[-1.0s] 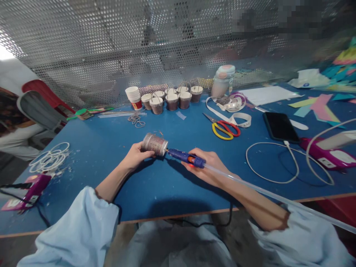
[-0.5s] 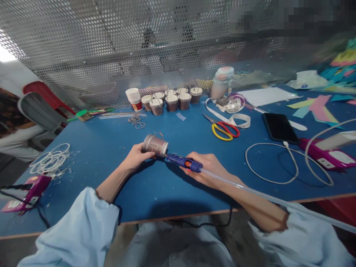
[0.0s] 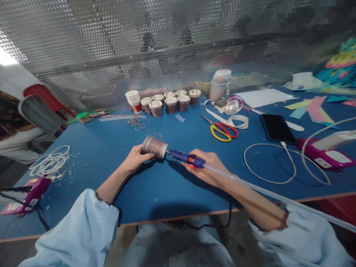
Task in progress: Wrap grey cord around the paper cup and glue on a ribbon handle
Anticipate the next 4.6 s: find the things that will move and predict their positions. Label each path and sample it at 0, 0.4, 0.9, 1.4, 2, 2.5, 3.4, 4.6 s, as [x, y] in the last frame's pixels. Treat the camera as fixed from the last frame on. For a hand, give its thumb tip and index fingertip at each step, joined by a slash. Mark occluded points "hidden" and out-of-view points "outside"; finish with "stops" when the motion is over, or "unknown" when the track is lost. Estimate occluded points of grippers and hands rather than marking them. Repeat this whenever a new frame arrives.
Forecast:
blue hot glue gun: [187, 158] [188, 157] [187, 159] [189, 157] [190, 153] [195, 144] stops
right hand: [185, 164]/[188, 163] [185, 163]/[189, 162] [185, 165]/[190, 165] [186, 163]/[190, 163] [187, 160]/[192, 160] [192, 146]/[197, 147] [171, 155]/[168, 152] [170, 154]/[170, 157]

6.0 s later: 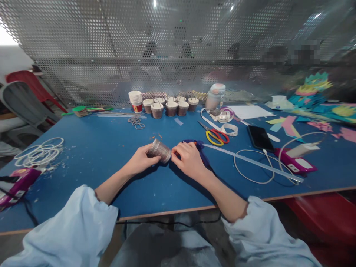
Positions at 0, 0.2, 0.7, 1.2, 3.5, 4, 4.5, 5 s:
paper cup wrapped in grey cord: [160, 151] [160, 151] [160, 152] [161, 152] hidden [156, 151] [152, 146] [152, 145]
blue hot glue gun: [194, 144] [194, 144] [194, 144] [193, 143] hidden [181, 147] [187, 149] [189, 156]
right hand: [173, 152]/[173, 156] [173, 152]/[173, 156] [174, 152]/[174, 156] [179, 147]/[177, 149] unknown

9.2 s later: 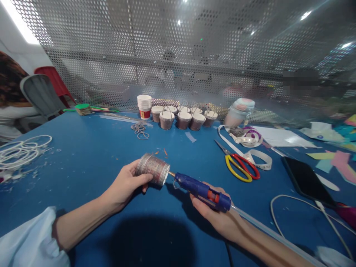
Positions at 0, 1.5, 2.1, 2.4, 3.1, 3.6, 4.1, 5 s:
paper cup wrapped in grey cord: [154, 170] [153, 169] [154, 168] [154, 169] [151, 160] [153, 160] [152, 158] [157, 165]
blue hot glue gun: [202, 191] [203, 187] [204, 189] [202, 192] [202, 163] [195, 167] [196, 176] [198, 178]
left hand: [155, 175]/[154, 168] [155, 176]/[155, 169] [155, 176]/[154, 170] [156, 175]/[155, 168] [147, 171]/[147, 169] [151, 172]/[152, 166] [146, 161]/[147, 156] [152, 164]/[150, 162]
right hand: [193, 197]/[195, 203] [192, 193]/[197, 202] [192, 194]/[197, 203] [192, 197]/[195, 203] [196, 169]/[194, 180] [192, 173]/[191, 184] [192, 183]/[191, 196] [191, 185]/[190, 198]

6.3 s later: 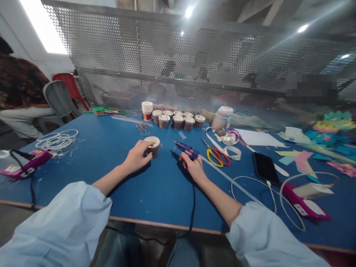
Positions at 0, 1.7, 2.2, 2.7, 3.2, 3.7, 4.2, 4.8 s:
blue hot glue gun: [187, 150] [188, 151] [188, 153] [196, 148] [198, 150] [197, 153] stops
white printed ribbon: [223, 149] [223, 149] [223, 149] [223, 149] [223, 149] [223, 149] [216, 137] [222, 145]
right hand: [182, 152]/[181, 161] [185, 152]/[186, 151] [186, 150]/[184, 159] [194, 149]/[194, 149] [195, 152]/[196, 152] [230, 151]/[228, 150] [219, 137]/[221, 134] [229, 133]/[231, 131]

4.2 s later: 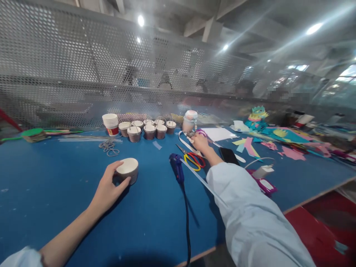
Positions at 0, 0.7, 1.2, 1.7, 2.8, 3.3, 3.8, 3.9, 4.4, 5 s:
white printed ribbon: [188, 139] [195, 146] [208, 121] hidden [128, 144] outside [76, 198] [93, 190] [120, 189] [95, 211]
left hand: [128, 176]/[124, 163] [130, 179]/[126, 165] [131, 178]/[125, 164] [131, 180]/[126, 164] [118, 120]/[117, 120] unknown
right hand: [191, 140]/[192, 136] [198, 134]/[199, 131] [224, 95]/[220, 95] unknown

